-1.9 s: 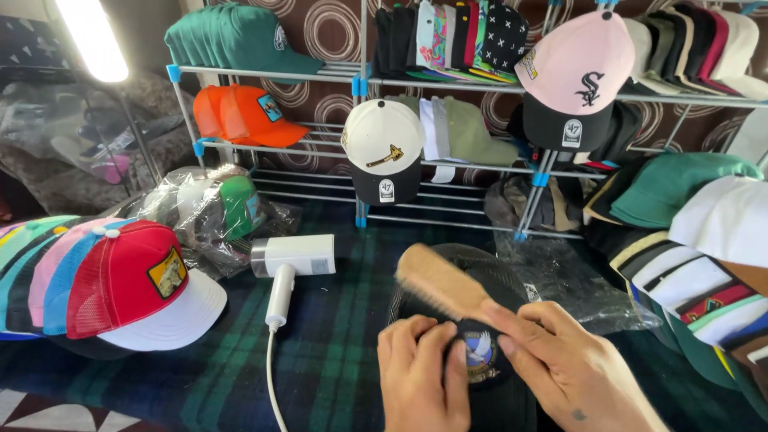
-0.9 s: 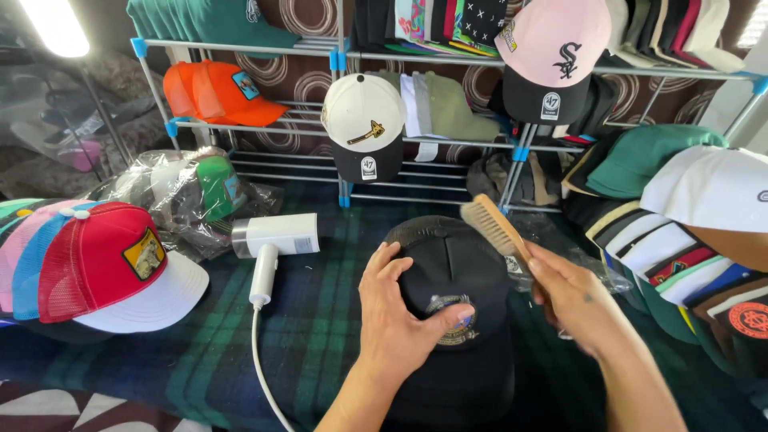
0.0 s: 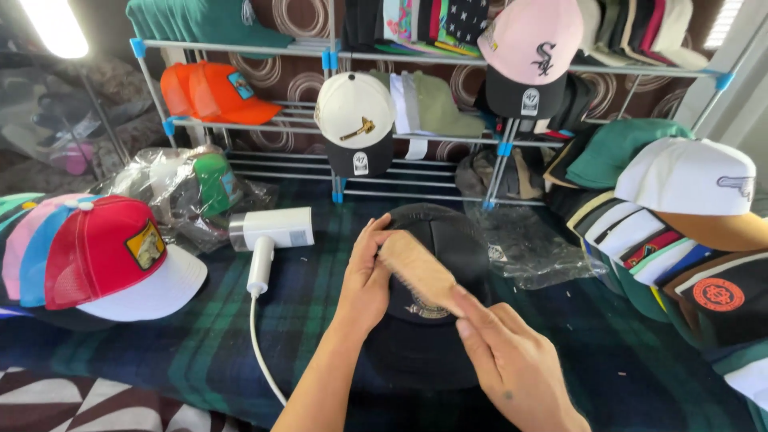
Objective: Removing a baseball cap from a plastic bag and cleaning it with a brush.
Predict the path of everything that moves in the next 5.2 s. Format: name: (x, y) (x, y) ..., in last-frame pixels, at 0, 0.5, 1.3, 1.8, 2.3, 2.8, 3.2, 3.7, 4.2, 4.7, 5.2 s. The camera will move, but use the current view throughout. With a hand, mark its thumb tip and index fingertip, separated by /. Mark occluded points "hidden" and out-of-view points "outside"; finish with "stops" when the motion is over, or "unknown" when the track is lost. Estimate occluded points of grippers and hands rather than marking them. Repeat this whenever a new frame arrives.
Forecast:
black trucker cap with bird emblem: (434, 294) (426, 281) (431, 285) (429, 286) (431, 279) (434, 287) (433, 287) (437, 286) (434, 283) (425, 212) (420, 199)
wooden brush: (430, 276) (416, 326) (406, 382) (467, 336) (428, 316) (507, 262) (491, 232) (555, 313) (525, 303) stops
left hand: (385, 252)/(402, 231) (378, 247)/(399, 228) (380, 249)/(403, 231) (385, 246)/(400, 228) (381, 243)/(398, 227) (388, 251)/(394, 226) (386, 255)/(391, 227) (377, 261)/(378, 234) (384, 268)/(363, 250) (384, 192)/(367, 184) (380, 193)/(370, 194)
right hand: (470, 321)/(461, 286) (455, 365)/(447, 332) (455, 402)/(448, 376) (521, 355)/(510, 325) (484, 334)/(478, 304) (522, 285)/(524, 313) (504, 252)/(497, 274) (585, 352)/(582, 333) (502, 261)/(483, 250) (471, 171)/(445, 184) (459, 172)/(458, 191)

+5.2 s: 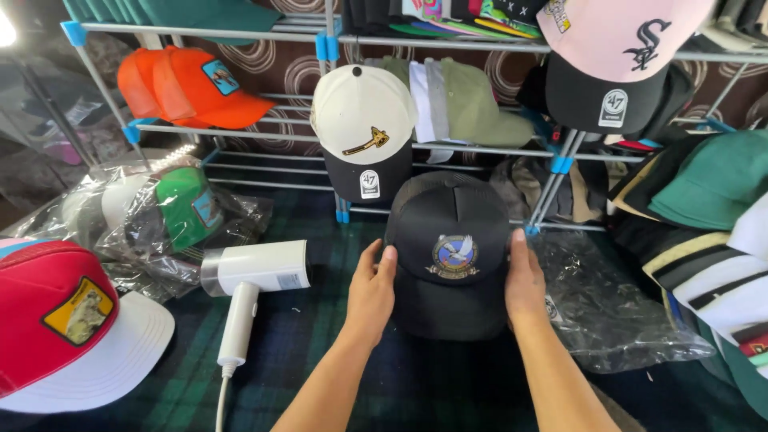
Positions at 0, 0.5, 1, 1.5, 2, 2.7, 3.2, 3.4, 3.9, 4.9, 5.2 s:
black trucker cap with bird emblem: (449, 254) (490, 292) (460, 419) outside outside outside outside (469, 424) outside outside outside
wooden brush: outside outside outside outside (470, 355) (422, 420) (451, 373) outside (521, 373) (424, 421) (436, 413)
left hand: (393, 248)/(380, 239) (397, 349)/(392, 280) outside/(383, 430) outside/(395, 427) outside outside outside/(386, 416) outside outside outside outside
right hand: (508, 225)/(501, 240) (582, 269)/(575, 248) outside outside (475, 409)/(467, 417) outside outside outside (518, 428)/(501, 425) outside outside

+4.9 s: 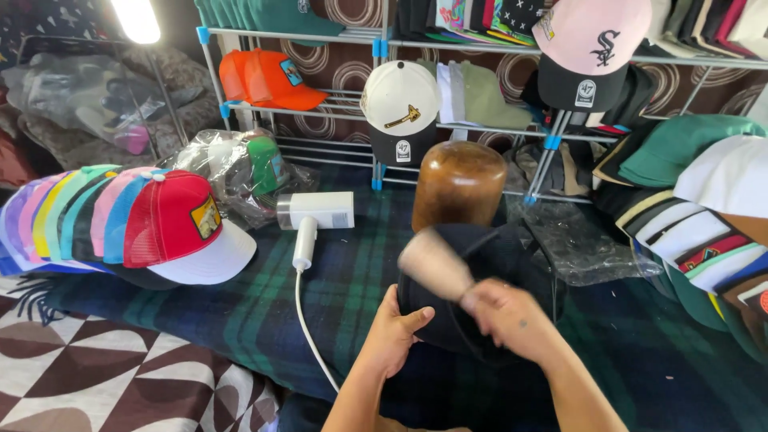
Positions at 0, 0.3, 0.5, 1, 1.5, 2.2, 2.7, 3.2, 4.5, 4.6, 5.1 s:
black trucker cap with bird emblem: (478, 286) (476, 285) (469, 293) (475, 279) (465, 288) (472, 281) (478, 291) (472, 284) (469, 314) (468, 317) (460, 317)
wooden brush: (444, 274) (452, 270) (508, 239) (429, 278) (457, 250) (437, 292) (448, 372) (441, 350) (516, 317) (485, 318) (463, 345)
left hand: (433, 310)/(426, 292) (430, 308)/(417, 289) (430, 307)/(419, 286) (437, 322)/(421, 328) (429, 309)/(421, 289) (425, 317)/(410, 296) (404, 283)/(413, 278) (404, 289)/(402, 280) (428, 356)/(420, 350) (439, 360)/(424, 347) (442, 373)/(404, 357)
right hand: (476, 295)/(477, 304) (487, 296)/(483, 305) (503, 275)/(496, 288) (460, 302)/(467, 316) (484, 285)/(483, 296) (469, 310)/(473, 325) (484, 369)/(481, 378) (472, 357)/(477, 369) (532, 363)/(533, 340) (506, 369)/(510, 330) (503, 383)/(489, 359)

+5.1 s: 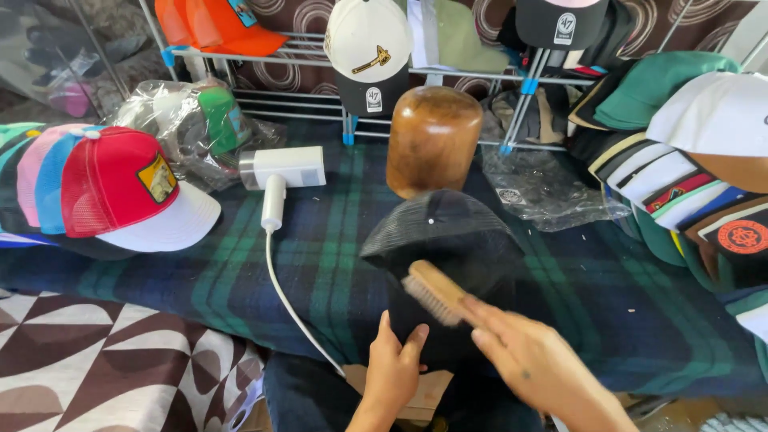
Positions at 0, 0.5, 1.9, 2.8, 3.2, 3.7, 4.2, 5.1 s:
black trucker cap with bird emblem: (442, 270) (450, 285) (462, 280) (443, 274) (442, 276) (456, 284) (455, 270) (420, 280)
wooden brush: (445, 296) (488, 284) (498, 260) (433, 292) (468, 286) (496, 240) (447, 295) (476, 283)
left hand: (425, 325)/(387, 312) (423, 328)/(388, 312) (421, 323)/(398, 310) (415, 324)/(408, 325) (413, 323)/(402, 324) (413, 325)/(408, 323) (397, 281)/(392, 260) (386, 312)/(387, 329)
right hand: (485, 331)/(471, 309) (508, 314)/(494, 287) (512, 294)/(503, 271) (471, 320)/(463, 298) (502, 317)/(486, 293) (501, 272)/(503, 264) (487, 326)/(475, 297) (500, 321)/(488, 299)

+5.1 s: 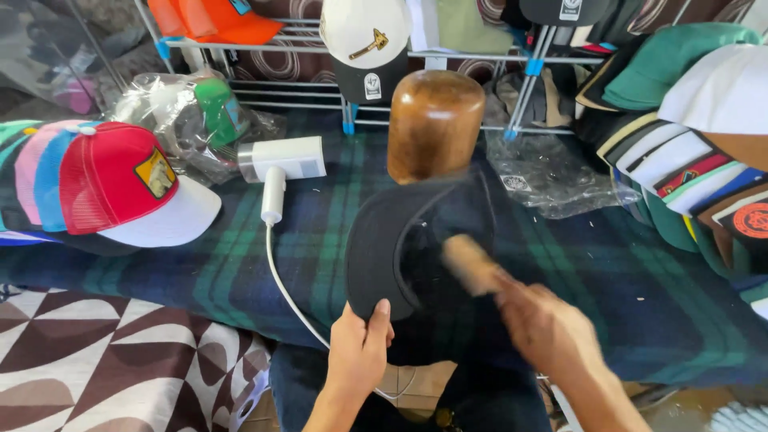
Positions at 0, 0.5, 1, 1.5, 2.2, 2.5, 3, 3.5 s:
black trucker cap with bird emblem: (420, 266) (435, 256) (433, 266) (435, 268) (418, 259) (424, 266) (429, 255) (447, 223)
wooden brush: (478, 268) (445, 287) (473, 253) (482, 252) (473, 249) (484, 259) (450, 282) (429, 278)
left hand: (386, 299)/(387, 316) (389, 296)/(390, 307) (385, 294)/(385, 292) (386, 296)/(384, 305) (365, 295)/(362, 322) (369, 293)/(366, 321) (381, 283)/(358, 280) (405, 232)/(395, 235)
right hand: (503, 306)/(491, 284) (488, 309)/(475, 293) (498, 296)/(486, 267) (498, 292)/(489, 269) (497, 292)/(484, 267) (502, 303)/(493, 275) (488, 312)/(476, 288) (472, 314)/(460, 303)

